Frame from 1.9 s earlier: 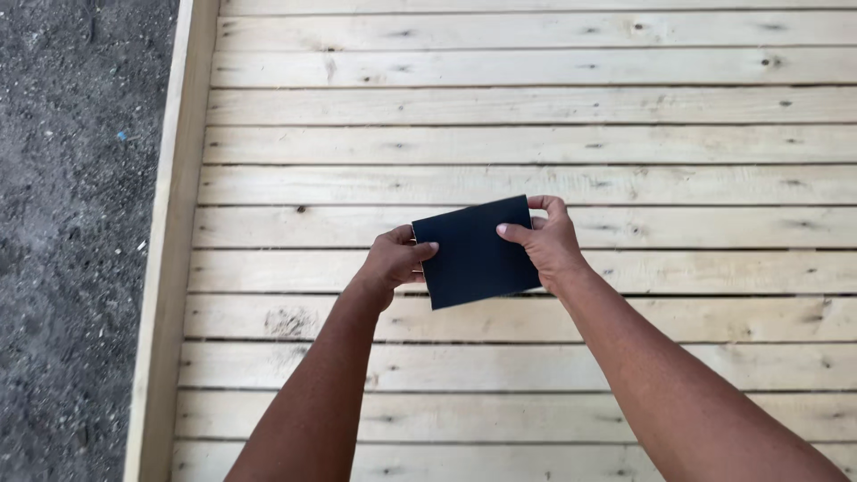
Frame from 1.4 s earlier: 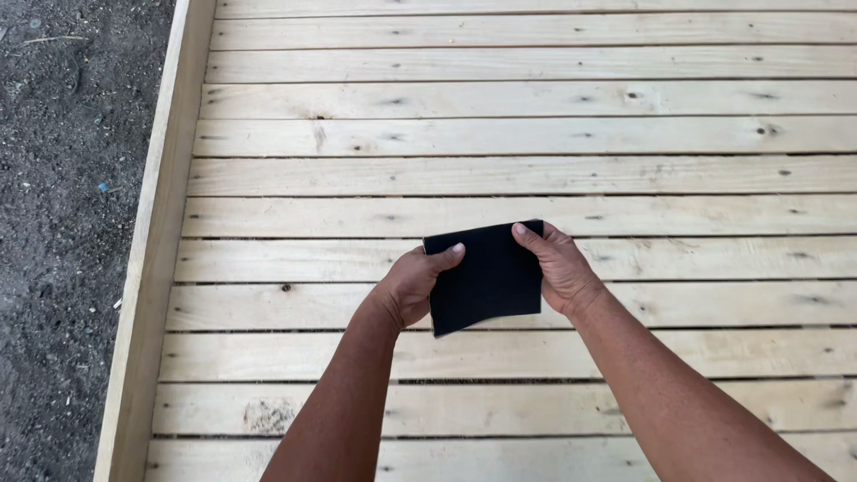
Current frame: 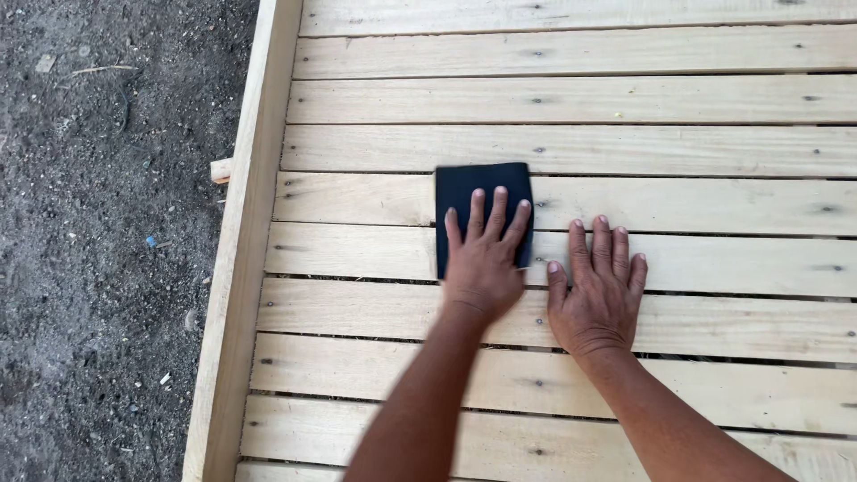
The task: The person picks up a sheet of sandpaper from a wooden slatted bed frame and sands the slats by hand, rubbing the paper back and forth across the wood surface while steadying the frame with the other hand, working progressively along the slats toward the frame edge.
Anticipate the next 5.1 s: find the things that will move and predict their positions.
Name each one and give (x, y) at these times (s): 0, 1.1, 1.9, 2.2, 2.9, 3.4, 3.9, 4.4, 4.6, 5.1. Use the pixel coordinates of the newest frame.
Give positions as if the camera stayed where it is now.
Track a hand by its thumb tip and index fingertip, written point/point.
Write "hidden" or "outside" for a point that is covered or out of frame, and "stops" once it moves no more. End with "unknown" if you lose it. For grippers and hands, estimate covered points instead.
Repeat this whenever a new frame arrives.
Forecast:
folded black sandpaper sheet: (483, 218) (487, 197) (319, 238) (322, 196) (454, 181) (364, 210) (345, 224) (324, 181) (320, 228) (319, 225)
left hand: (501, 262)/(511, 199) (500, 245)/(512, 181) (355, 254)/(360, 206) (367, 232)/(363, 179) (430, 271)/(424, 232) (359, 254)/(367, 223) (361, 266)/(359, 202) (347, 223)/(350, 170) (342, 250)/(351, 198) (345, 243)/(350, 202)
right hand: (551, 264)/(578, 220) (550, 239)/(605, 213) (536, 231)/(595, 207) (532, 227)/(589, 202) (475, 201)/(461, 197) (497, 235)/(531, 195) stops

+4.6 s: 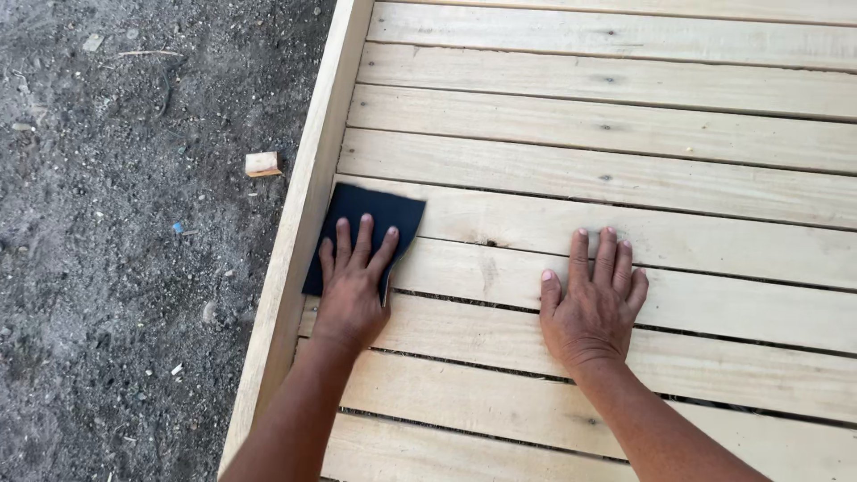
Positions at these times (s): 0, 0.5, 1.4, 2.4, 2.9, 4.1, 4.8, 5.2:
folded black sandpaper sheet: (363, 242) (363, 240) (354, 259) (361, 164) (374, 230) (485, 238) (359, 227) (358, 228)
left hand: (382, 267)/(398, 215) (388, 262)/(397, 219) (377, 271)/(383, 239) (379, 192)/(371, 159) (391, 263)/(392, 211) (484, 276)/(521, 230) (400, 265)/(389, 206) (414, 245)/(410, 198)
right hand: (549, 276)/(586, 232) (549, 274)/(586, 231) (549, 273)/(585, 229) (546, 280)/(583, 236) (546, 280)/(582, 236) (565, 274)/(594, 235) (639, 284)/(687, 250) (632, 288)/(679, 253)

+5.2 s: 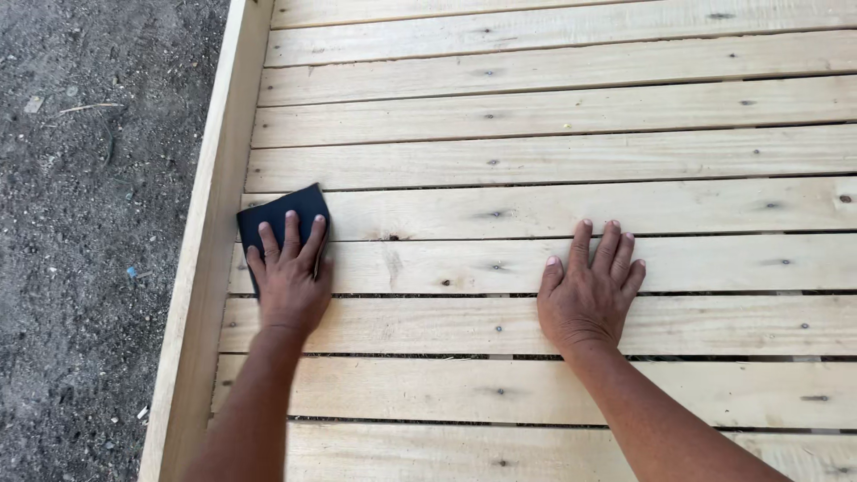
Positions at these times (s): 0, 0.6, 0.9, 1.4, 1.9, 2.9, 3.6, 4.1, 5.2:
folded black sandpaper sheet: (285, 241) (276, 253) (496, 249) (430, 252) (367, 255) (279, 283) (376, 270) (378, 263) (319, 250)
left hand: (345, 251)/(333, 206) (327, 264)/(317, 223) (510, 276)/(507, 227) (452, 288)/(444, 230) (402, 269)/(380, 218) (339, 301)/(318, 254) (407, 298)/(400, 243) (411, 295)/(404, 236) (357, 288)/(346, 237)

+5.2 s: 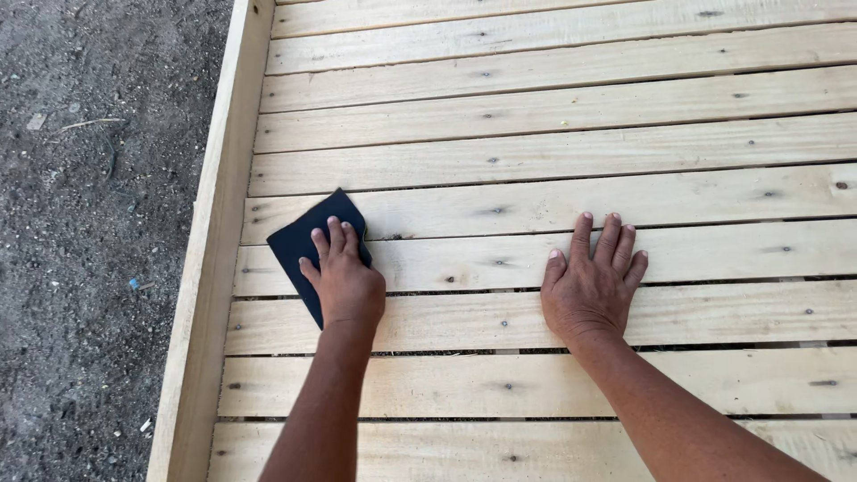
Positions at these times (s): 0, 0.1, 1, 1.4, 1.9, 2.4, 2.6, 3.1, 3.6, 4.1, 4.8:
folded black sandpaper sheet: (321, 253) (343, 273) (279, 254) (427, 244) (487, 244) (479, 246) (365, 249) (574, 239) (652, 237) (623, 234) (620, 236)
left hand: (360, 290)/(347, 239) (373, 301)/(363, 245) (330, 265)/(310, 221) (451, 281)/(452, 221) (487, 280)/(495, 224) (494, 272)/(489, 222) (403, 258)/(408, 213) (578, 271)/(605, 210) (676, 256)/(679, 206) (638, 260)/(634, 214) (615, 267)/(635, 211)
right hand: (555, 255)/(590, 217) (555, 255)/(590, 217) (561, 258)/(593, 219) (565, 260)/(596, 221) (564, 259)/(592, 221) (532, 280)/(538, 233) (687, 259)/(717, 214) (707, 259)/(758, 224) (697, 259)/(749, 224) stops

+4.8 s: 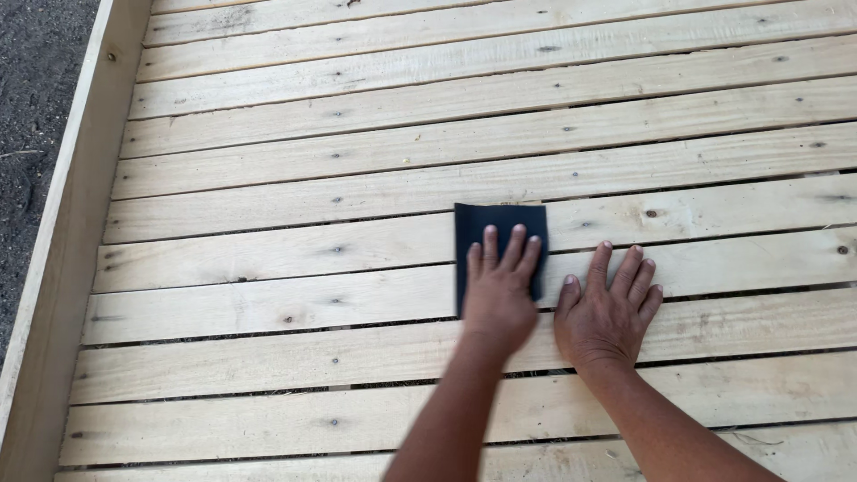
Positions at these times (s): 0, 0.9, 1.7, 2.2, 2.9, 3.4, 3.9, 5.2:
folded black sandpaper sheet: (499, 258) (218, 305) (389, 276) (259, 287) (354, 274) (456, 253) (409, 267) (577, 214)
left hand: (496, 289)/(510, 235) (291, 288)/(267, 258) (415, 292)/(401, 236) (317, 280)/(284, 236) (385, 282)/(373, 238) (502, 266)/(483, 214) (474, 264)/(448, 222) (606, 248)/(602, 192)
right hand: (569, 280)/(610, 242) (571, 279)/(612, 242) (572, 275)/(612, 238) (571, 277)/(611, 240) (519, 290)/(524, 246) (771, 249)/(834, 224) (737, 260)/(800, 233) (737, 263)/(802, 237)

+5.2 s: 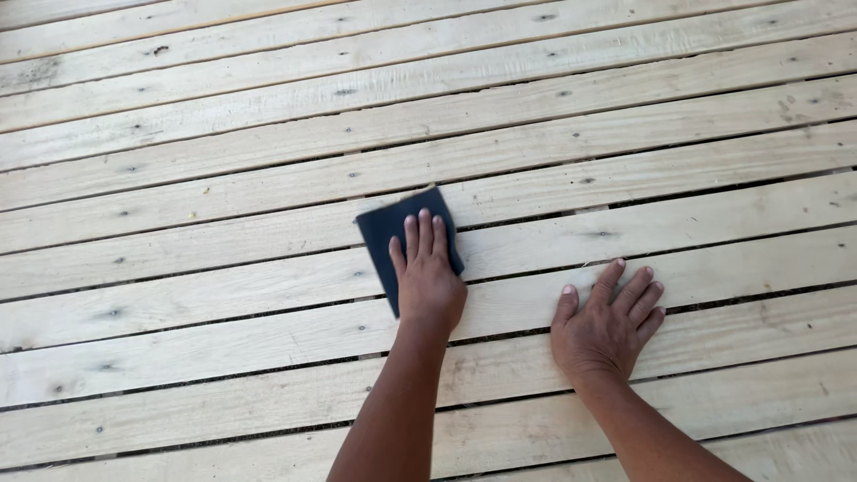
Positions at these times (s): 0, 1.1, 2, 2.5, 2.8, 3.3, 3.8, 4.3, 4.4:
folded black sandpaper sheet: (411, 249) (340, 324) (349, 302) (348, 303) (339, 269) (504, 264) (475, 276) (298, 296) (372, 286)
left hand: (442, 281)/(435, 226) (371, 336)/(367, 277) (352, 332)/(358, 273) (380, 311)/(358, 258) (362, 281)/(368, 225) (508, 295)/(520, 239) (500, 300)/(489, 246) (353, 307)/(327, 259) (408, 306)/(390, 252)

